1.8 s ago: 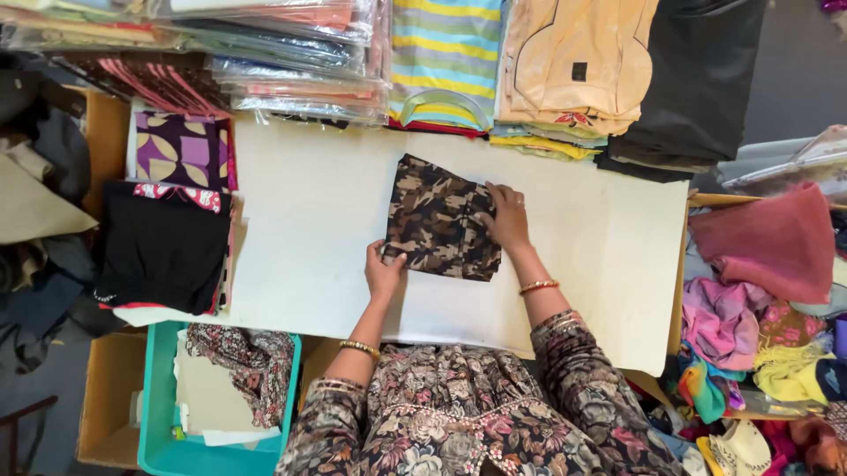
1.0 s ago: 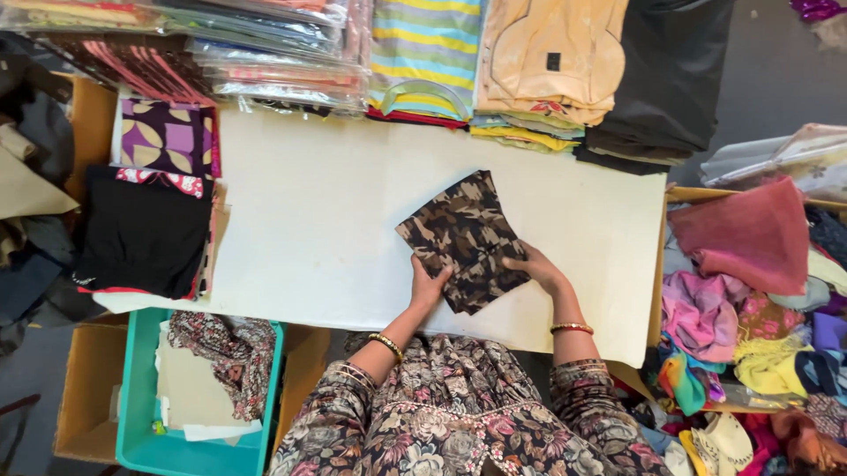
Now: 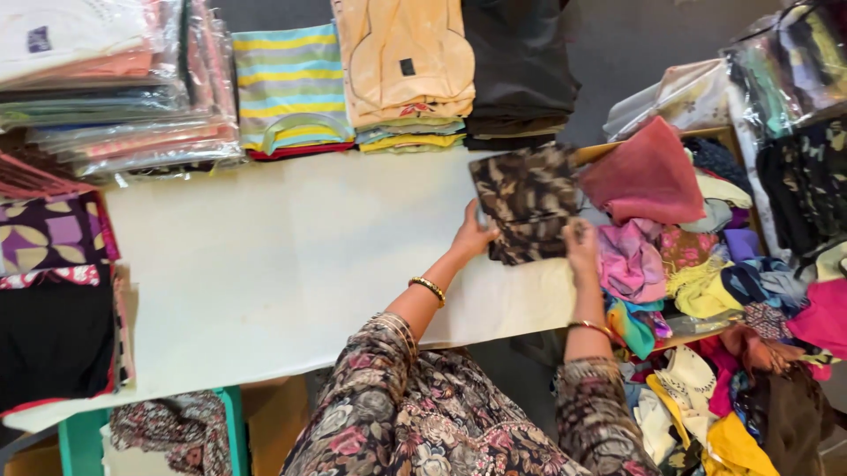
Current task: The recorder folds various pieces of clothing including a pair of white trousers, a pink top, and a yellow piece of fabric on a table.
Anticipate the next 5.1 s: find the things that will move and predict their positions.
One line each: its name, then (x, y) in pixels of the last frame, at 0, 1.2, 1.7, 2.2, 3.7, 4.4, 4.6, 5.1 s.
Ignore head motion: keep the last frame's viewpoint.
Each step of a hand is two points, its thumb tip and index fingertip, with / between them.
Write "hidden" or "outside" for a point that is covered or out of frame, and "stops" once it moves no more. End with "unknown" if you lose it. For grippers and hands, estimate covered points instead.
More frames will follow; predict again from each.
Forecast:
folded camouflage trousers: (527, 202) (504, 180) stops
cream-white drawstring trousers: (655, 423) (650, 414) (691, 416) (780, 421) (350, 255) (289, 270) (268, 273) (248, 273)
left hand: (499, 231)/(479, 197) (318, 301)/(320, 295) (314, 302)/(312, 294) (342, 282)/(339, 268) (103, 291)/(115, 267) (382, 274)/(387, 266) (421, 280)/(402, 226) (401, 241)/(408, 205)
right hand: (562, 229)/(570, 221) (631, 406)/(638, 415) unknown

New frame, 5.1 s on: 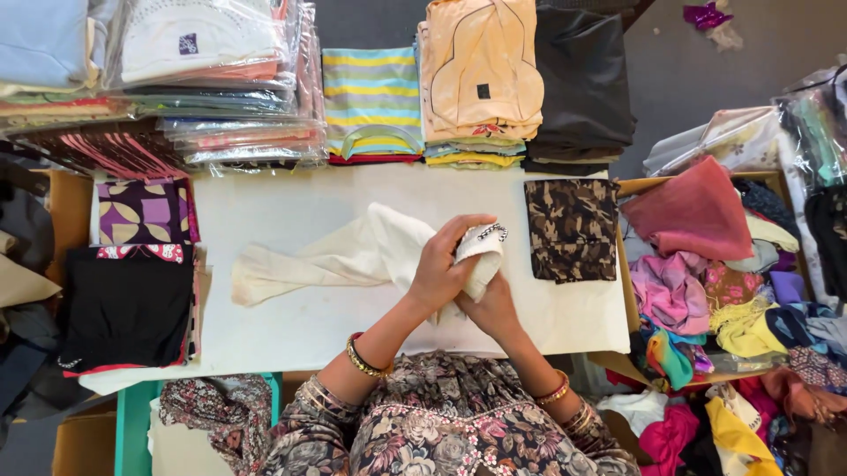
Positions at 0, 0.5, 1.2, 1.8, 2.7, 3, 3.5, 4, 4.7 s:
cream-white drawstring trousers: (390, 251) (729, 207) (439, 228) (418, 215) (408, 230) (406, 232) (402, 235) (411, 238) (407, 226)
left hand: (480, 251)/(491, 220) (607, 143)/(646, 118) (304, 253)/(295, 238) (281, 219)/(272, 220) (285, 268)/(277, 261) (291, 264)/(273, 258) (287, 266)/(285, 270) (284, 270)/(281, 268) (242, 250)/(242, 257)
right hand: (455, 290)/(469, 255) outside (470, 286)/(467, 265) (568, 230)/(566, 232) (564, 244)/(567, 231) (553, 254)/(557, 235) (557, 241)/(571, 232) (574, 242)/(585, 231) (603, 211)/(618, 201)

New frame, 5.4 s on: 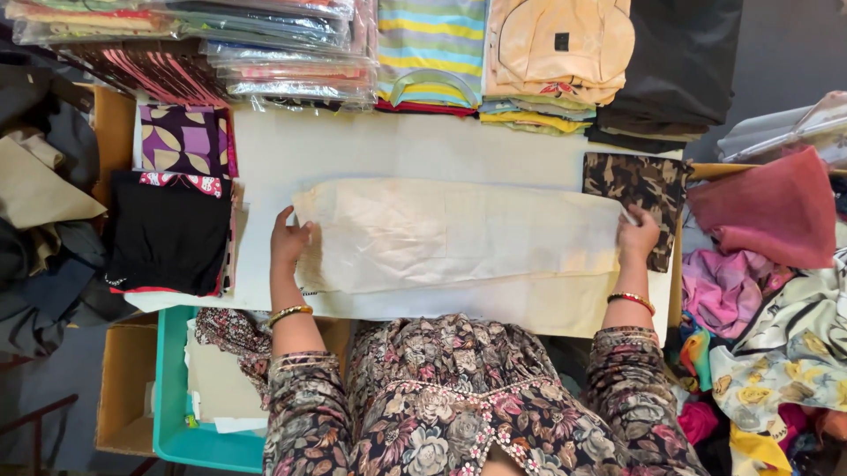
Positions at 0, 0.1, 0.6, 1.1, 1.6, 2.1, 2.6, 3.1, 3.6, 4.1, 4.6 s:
cream-white drawstring trousers: (450, 234) (448, 234) (458, 240) (458, 238) (441, 194) (416, 194) (413, 196) (414, 196) (412, 190) (413, 190) (416, 197)
left hand: (311, 226)/(292, 210) (311, 223)/(289, 205) (307, 220)/(297, 216) (317, 246)/(305, 229) (247, 203)/(229, 173) (278, 234)/(246, 226) (350, 242)/(358, 228) (378, 237)/(374, 225) (374, 237)/(379, 227) (374, 234)/(374, 231) (376, 243)/(376, 238)
right hand: (622, 220)/(631, 204) (626, 215)/(631, 204) (617, 220)/(638, 212) (616, 241)/(632, 249) (670, 185)/(683, 193) (583, 213)/(604, 193) (593, 230)/(598, 221) (585, 232)/(598, 234) (580, 231)/(592, 235) (581, 229)/(592, 234) (590, 234)/(602, 237)

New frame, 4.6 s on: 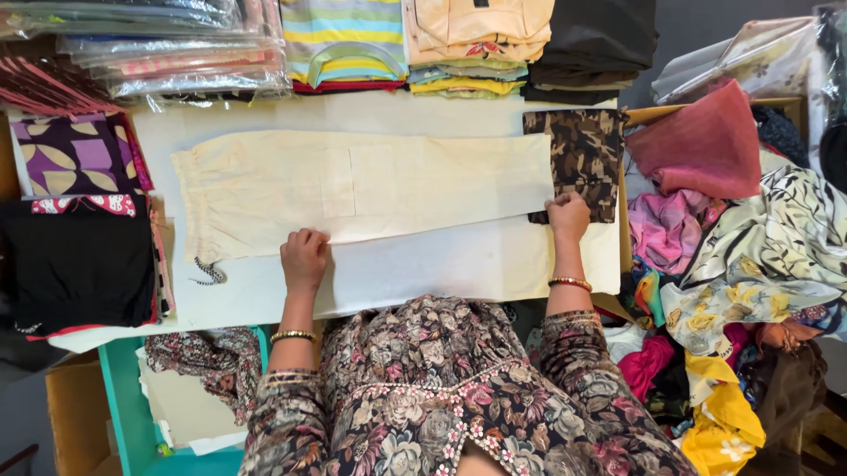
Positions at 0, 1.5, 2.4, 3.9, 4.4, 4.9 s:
cream-white drawstring trousers: (361, 188) (357, 204) (351, 206) (381, 213) (389, 212) (399, 214)
left hand: (326, 244)/(325, 240) (303, 215)/(283, 187) (207, 181)/(188, 154) (288, 243)/(279, 224) (280, 237)/(260, 214) (271, 213)/(253, 184)
right hand: (546, 201)/(558, 203) (417, 199)/(423, 164) (529, 156)/(541, 129) (425, 227)/(426, 202) (462, 211)/(484, 183) (475, 194)/(494, 165)

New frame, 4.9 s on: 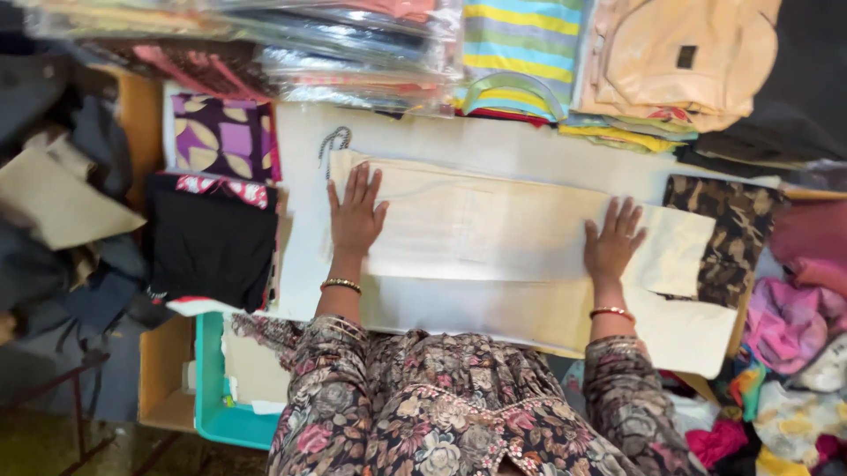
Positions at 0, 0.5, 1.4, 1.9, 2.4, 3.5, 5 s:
cream-white drawstring trousers: (510, 227) (493, 234) (457, 215) (445, 212) (445, 210) (454, 208) (541, 222)
left hand: (386, 201)/(378, 169) (386, 207)/(378, 178) (520, 223)/(516, 210) (460, 219)/(453, 196) (493, 238)/(493, 204) (484, 227)/(477, 198) (407, 170)/(397, 167)
right hand: (586, 221)/(616, 196) (658, 243)/(696, 234) (561, 263)/(563, 251) (551, 251)/(557, 235) (547, 224)/(571, 190) (562, 225)/(574, 214) (457, 249)/(449, 237)

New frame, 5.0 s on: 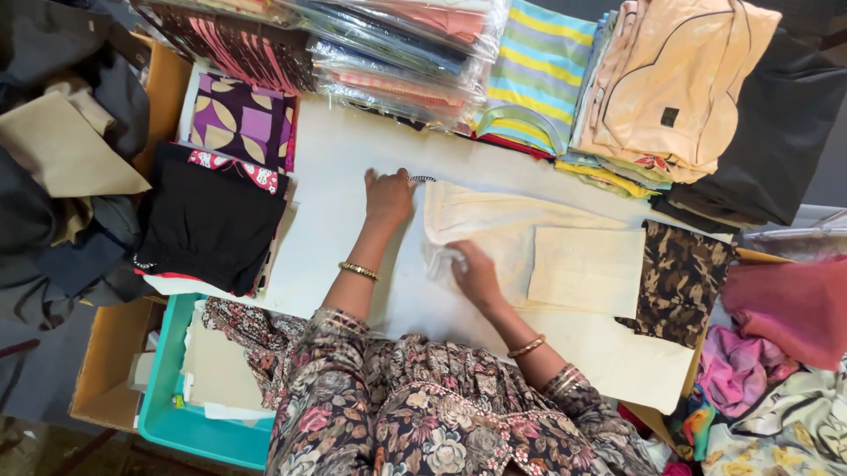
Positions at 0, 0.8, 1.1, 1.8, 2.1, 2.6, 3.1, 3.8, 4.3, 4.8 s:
cream-white drawstring trousers: (529, 249) (529, 252) (531, 254) (533, 256) (533, 254) (532, 254) (534, 255) (524, 248) (524, 249) (506, 248)
left hand: (411, 184)/(401, 181) (405, 196)/(413, 187) (410, 203)/(415, 194) (448, 220)/(451, 217) (450, 218)/(453, 216) (424, 208)/(432, 205) (429, 209)/(415, 201) (434, 235)/(420, 198) (473, 264)/(473, 249) (465, 244)/(460, 225)
right hand: (450, 264)/(444, 251) (429, 259)/(431, 247) (411, 264)/(419, 226) (455, 232)/(459, 218) (454, 233)/(457, 218) (449, 236)/(450, 220) (424, 252)/(427, 226) (598, 270)/(598, 265) (549, 269)/(555, 252) (506, 280)/(509, 261)

